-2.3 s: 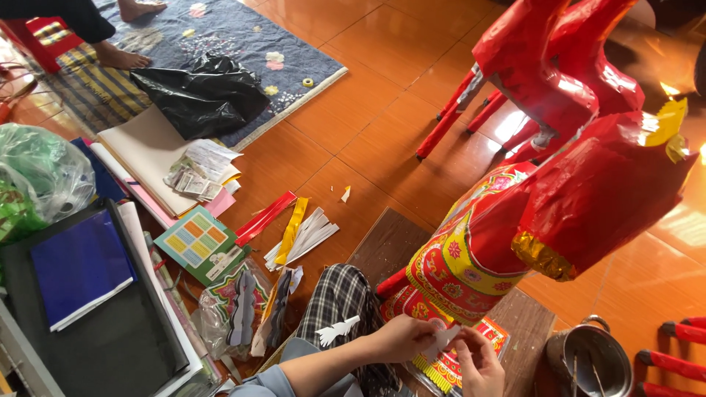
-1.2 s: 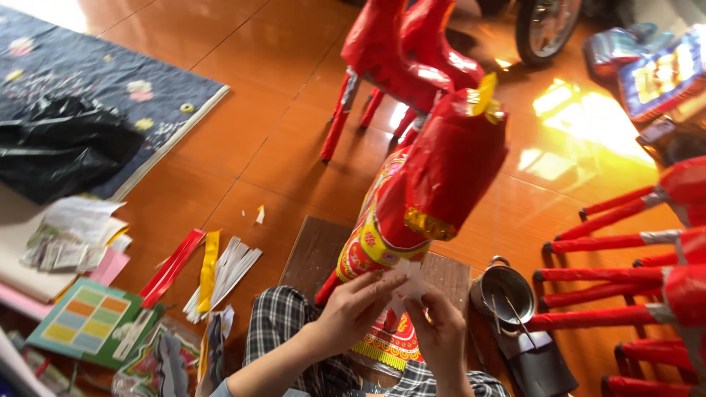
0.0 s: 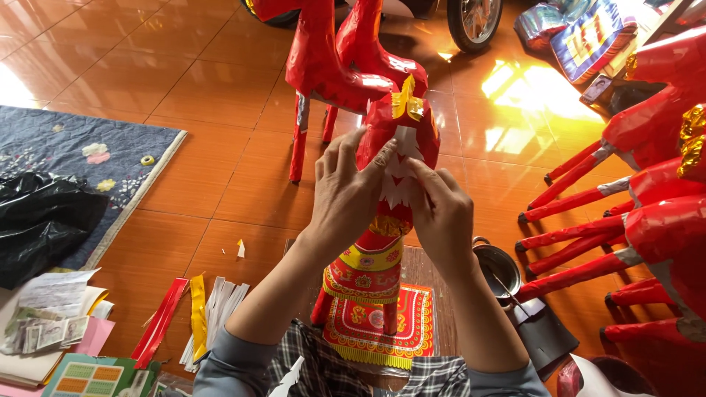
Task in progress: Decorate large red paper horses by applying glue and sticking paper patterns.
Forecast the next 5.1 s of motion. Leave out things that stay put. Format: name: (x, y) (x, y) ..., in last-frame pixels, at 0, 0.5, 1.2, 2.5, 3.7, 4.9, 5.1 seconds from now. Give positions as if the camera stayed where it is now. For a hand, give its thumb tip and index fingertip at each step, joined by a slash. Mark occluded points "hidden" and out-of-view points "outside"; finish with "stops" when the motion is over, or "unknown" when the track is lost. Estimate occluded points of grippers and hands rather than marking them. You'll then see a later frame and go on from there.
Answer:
white feathered paper cutout: (400, 168) (399, 168) (405, 163) (417, 157) (392, 168) (394, 174) (394, 174)
left hand: (379, 171)/(396, 144) (357, 201)/(393, 183) (362, 214)/(385, 188) (391, 225)/(396, 192) (356, 174)/(387, 155) (346, 213)/(376, 194) (344, 214)/(375, 194)
right hand: (410, 180)/(407, 161) (418, 200)/(424, 177) (416, 192)/(419, 182) (419, 198)/(413, 197) (431, 177)/(418, 156) (433, 191)/(431, 152) (419, 164)/(405, 133)

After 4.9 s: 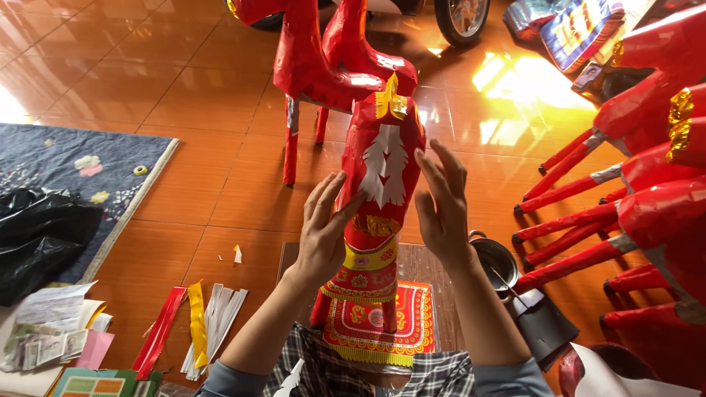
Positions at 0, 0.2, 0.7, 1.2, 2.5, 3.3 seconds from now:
white feathered paper cutout: (289, 380) (289, 380) (289, 380) (289, 380) (289, 380) (300, 361)
left hand: (336, 216)/(366, 196) (335, 217)/(365, 196) (329, 221)/(360, 204) (321, 225)/(347, 209) (259, 321)/(250, 300) (305, 378)/(300, 340)
right hand: (422, 190)/(418, 151) (406, 164)/(391, 133) (430, 207)/(413, 154) (425, 253)/(419, 221) (382, 337)/(384, 334) (344, 370)/(342, 367)

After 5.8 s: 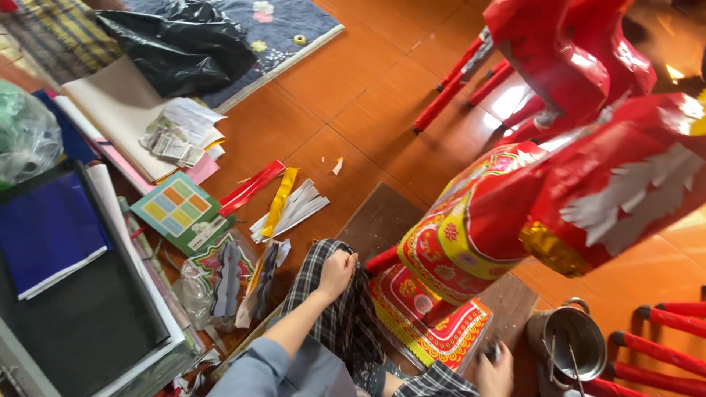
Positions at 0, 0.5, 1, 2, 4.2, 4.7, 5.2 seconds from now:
decorated red paper horse: (507, 215) (507, 215) (562, 201) (663, 175) (454, 178) stops
dark blue folded paper sheet: (50, 234) (50, 234) (50, 234) (50, 234) (50, 234) (59, 229) (109, 172)
left hand: (354, 254)/(350, 268) (356, 257)/(355, 251) (361, 255)/(360, 251) (370, 253)/(369, 253) (42, 275)/(16, 267) (53, 270)/(8, 282) (120, 220)/(109, 217)

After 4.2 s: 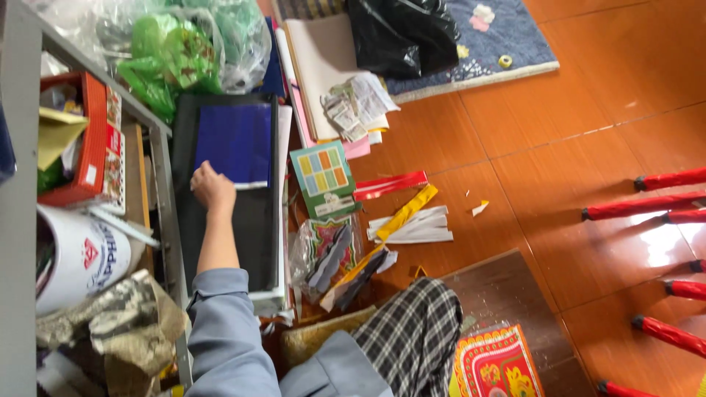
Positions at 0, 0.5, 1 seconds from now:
dark blue folded paper sheet: (234, 146) (241, 142) (303, 121)
left hand: (218, 177)/(207, 163) (225, 177)/(195, 169) (294, 167)/(288, 160)

